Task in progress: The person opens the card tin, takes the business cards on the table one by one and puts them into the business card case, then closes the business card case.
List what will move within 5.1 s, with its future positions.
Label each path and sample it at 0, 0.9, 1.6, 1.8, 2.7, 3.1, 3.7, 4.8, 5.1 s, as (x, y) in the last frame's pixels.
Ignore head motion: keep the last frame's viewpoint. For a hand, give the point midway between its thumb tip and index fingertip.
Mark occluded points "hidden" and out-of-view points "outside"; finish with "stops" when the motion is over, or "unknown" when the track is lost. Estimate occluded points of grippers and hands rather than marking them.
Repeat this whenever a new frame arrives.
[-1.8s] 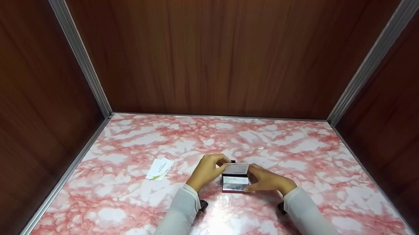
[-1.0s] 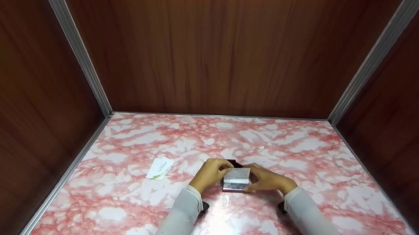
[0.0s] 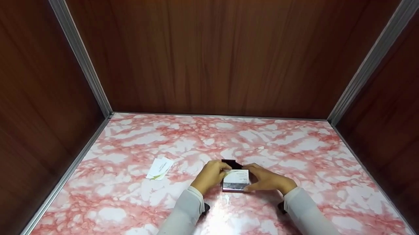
white business card: (157, 169) (157, 169) (157, 169) (157, 169) (157, 169) (161, 167) (162, 167) (165, 165) (165, 165)
left hand: (232, 169) (233, 176) (229, 173) (222, 167) (173, 155) (166, 161) (164, 166) (163, 165) (163, 162)

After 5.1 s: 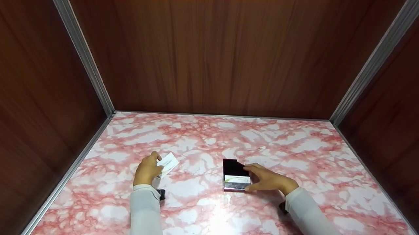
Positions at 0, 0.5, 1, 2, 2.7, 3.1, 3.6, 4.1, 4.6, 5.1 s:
white business card: (167, 164) (169, 162) (172, 156) (202, 155) (226, 164) (232, 167) (237, 172) (239, 174) (238, 176) (238, 179)
left hand: (165, 161) (169, 157) (174, 152) (199, 152) (222, 158) (228, 161) (234, 165) (236, 166) (234, 168) (233, 173)

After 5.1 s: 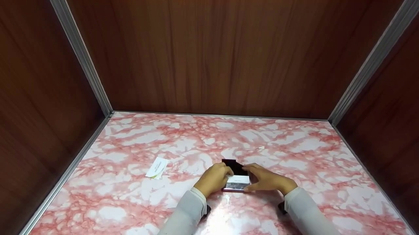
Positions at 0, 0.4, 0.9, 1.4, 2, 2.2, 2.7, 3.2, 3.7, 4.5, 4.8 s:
left hand: (232, 173) (233, 175) (233, 177) (233, 178) (203, 156) (192, 152) (168, 154) (158, 165) (159, 168) (158, 166) (159, 161)

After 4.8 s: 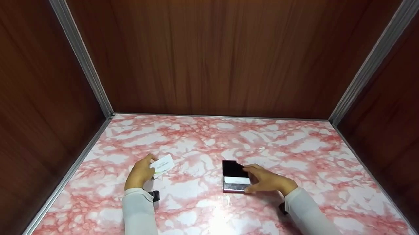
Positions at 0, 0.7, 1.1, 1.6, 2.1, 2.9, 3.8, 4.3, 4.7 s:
white business card: (162, 166) (177, 155) (208, 157) (232, 167) (237, 172) (237, 179) stops
left hand: (160, 162) (177, 150) (204, 153) (228, 161) (235, 166) (234, 174) (233, 168) (231, 161) (230, 162)

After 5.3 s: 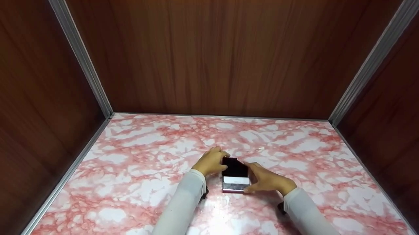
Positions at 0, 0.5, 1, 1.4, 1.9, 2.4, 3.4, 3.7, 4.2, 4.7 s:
red business card case: (236, 178) (236, 180) (236, 183) (236, 183) (236, 184) (236, 184) (236, 184) (235, 185) (231, 186) (228, 187)
left hand: (232, 159) (234, 164) (235, 178) (234, 182) (234, 185) (235, 185) (233, 183) (233, 183) (229, 185) (226, 187)
right hand: (247, 173) (247, 173) (247, 173) (247, 174) (247, 175) (246, 175) (246, 185) (246, 185) (242, 187) (239, 188)

